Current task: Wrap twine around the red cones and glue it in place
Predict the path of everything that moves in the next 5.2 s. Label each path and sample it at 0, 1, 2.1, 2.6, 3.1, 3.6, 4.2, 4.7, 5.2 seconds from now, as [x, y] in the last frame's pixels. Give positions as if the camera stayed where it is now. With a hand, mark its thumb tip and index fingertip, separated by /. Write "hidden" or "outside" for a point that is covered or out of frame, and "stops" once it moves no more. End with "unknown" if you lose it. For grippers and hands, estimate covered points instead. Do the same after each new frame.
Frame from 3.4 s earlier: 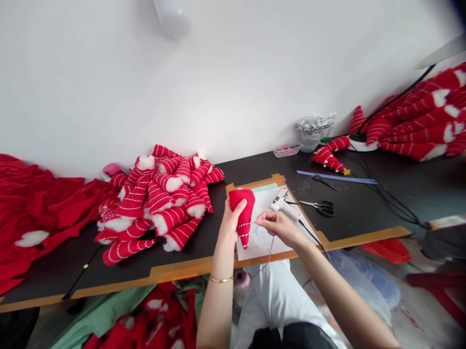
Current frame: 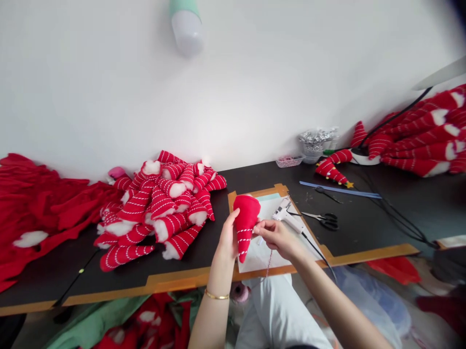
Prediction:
stuffed red fabric cone: [245, 222] [249, 222] [245, 225] [245, 224] [245, 226] [244, 227] [242, 228] stops
left hand: [241, 209]/[252, 210] [231, 206]/[246, 209] [234, 206]/[250, 205] [232, 204]/[249, 204] [250, 212]/[240, 205] unknown

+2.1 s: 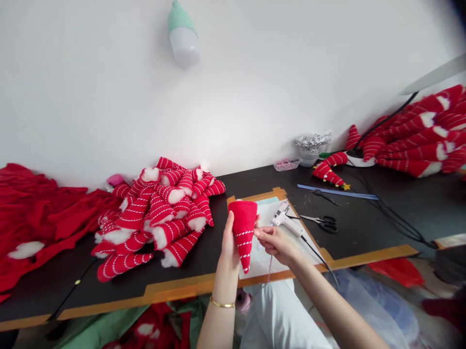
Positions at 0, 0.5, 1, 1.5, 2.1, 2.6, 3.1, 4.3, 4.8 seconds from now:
left hand: [232, 211]/[249, 210] [230, 209]/[247, 209] [248, 217]/[239, 210] unknown
right hand: [255, 232]/[260, 241] [252, 230]/[256, 239] [251, 238]/[257, 233] [254, 233]/[256, 240] [251, 231]/[254, 238] [250, 235]/[263, 246] [255, 232]/[262, 240] [245, 232]/[254, 239] [258, 226]/[265, 235]

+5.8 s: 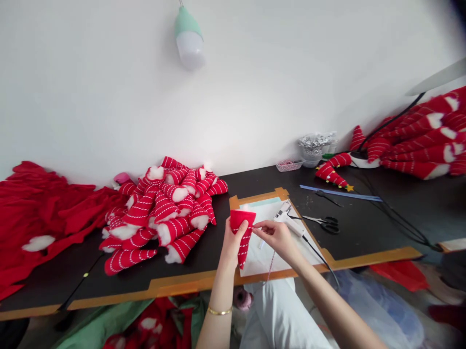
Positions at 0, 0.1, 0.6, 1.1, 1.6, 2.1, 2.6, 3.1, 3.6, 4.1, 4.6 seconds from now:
red and white twine: [273, 255] [278, 252] [276, 251] [274, 252] [281, 249] [275, 249] [275, 248] [276, 250] [270, 244] [270, 245] [276, 243]
left hand: [247, 221]/[238, 216] [245, 220]/[240, 217] [235, 217]/[254, 222] [242, 220]/[239, 218] [238, 218]/[246, 220] [237, 218]/[256, 220] [265, 234]/[241, 212] [252, 229]/[246, 223] [233, 220]/[244, 218] [257, 228]/[241, 213] [243, 224]/[250, 227]
right hand: [252, 229]/[253, 231] [255, 229]/[257, 232] [258, 224]/[263, 227] [253, 227]/[259, 228] [259, 226]/[263, 230] [259, 224]/[258, 218] [254, 226]/[257, 226] [259, 227]/[256, 218] [249, 218]/[246, 208] [250, 222]/[251, 223] [257, 218]/[254, 215]

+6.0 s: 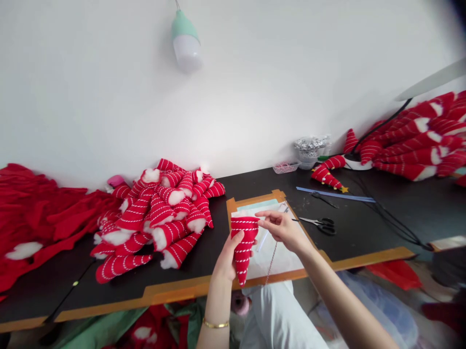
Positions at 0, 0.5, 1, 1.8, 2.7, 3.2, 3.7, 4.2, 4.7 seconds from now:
stuffed red fabric cone: [243, 243] [248, 234] [244, 235] [253, 237] [254, 250] [245, 246] [233, 229] [244, 232] [240, 234]
red and white twine: [275, 248] [273, 246] [278, 246] [275, 249] [274, 256] [267, 237] [271, 244] [276, 251] [267, 257]
left hand: [244, 230]/[245, 230] [257, 235]/[237, 218] [255, 229]/[235, 217] [254, 231]/[257, 227] [251, 237]/[253, 231] [243, 234]/[247, 233] [228, 222]/[232, 222] [239, 222]/[242, 222] [235, 227]/[239, 226]
right hand: [258, 221]/[254, 217] [254, 223]/[257, 226] [255, 223]/[255, 221] [256, 221]/[260, 228] [253, 234]/[254, 237] [259, 237]/[257, 230] unknown

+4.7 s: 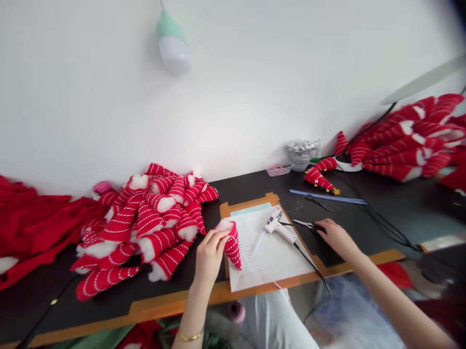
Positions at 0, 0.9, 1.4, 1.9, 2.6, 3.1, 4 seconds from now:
stuffed red fabric cone: [232, 243] [239, 242] [237, 244] [233, 243] [241, 244] [242, 243] [244, 233]
red and white twine: [258, 269] [250, 257] [262, 274] stops
black-handled scissors: [313, 226] [252, 265] [254, 253] [304, 220] stops
left hand: [226, 236]/[230, 234] [233, 235]/[237, 232] [233, 237]/[236, 233] [227, 236]/[232, 228] [238, 237]/[243, 236] [240, 239]/[243, 238] [242, 246]/[241, 246]
right hand: [318, 230]/[313, 228] [254, 258]/[249, 281] [254, 249]/[248, 269] [297, 226]/[299, 228] [248, 240]/[243, 240] [242, 236]/[240, 240] [248, 245]/[242, 246]

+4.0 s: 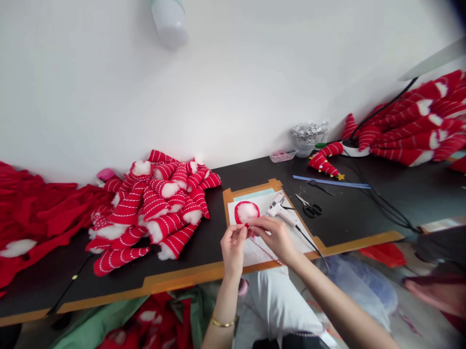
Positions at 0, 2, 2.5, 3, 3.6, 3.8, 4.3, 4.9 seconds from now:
stuffed red fabric cone: [248, 216] [202, 224] [203, 226] [209, 232] [229, 234] [236, 232] stops
white hot glue gun: [281, 210] [281, 210] [281, 210] [281, 210] [292, 198] [294, 238] [275, 253] [275, 252]
left hand: [246, 228]/[245, 228] [196, 231]/[187, 231] [195, 234]/[189, 233] [201, 240]/[197, 238] [209, 239]/[207, 235] [217, 235]/[215, 232] [220, 238]/[219, 235] [222, 238]/[220, 235]

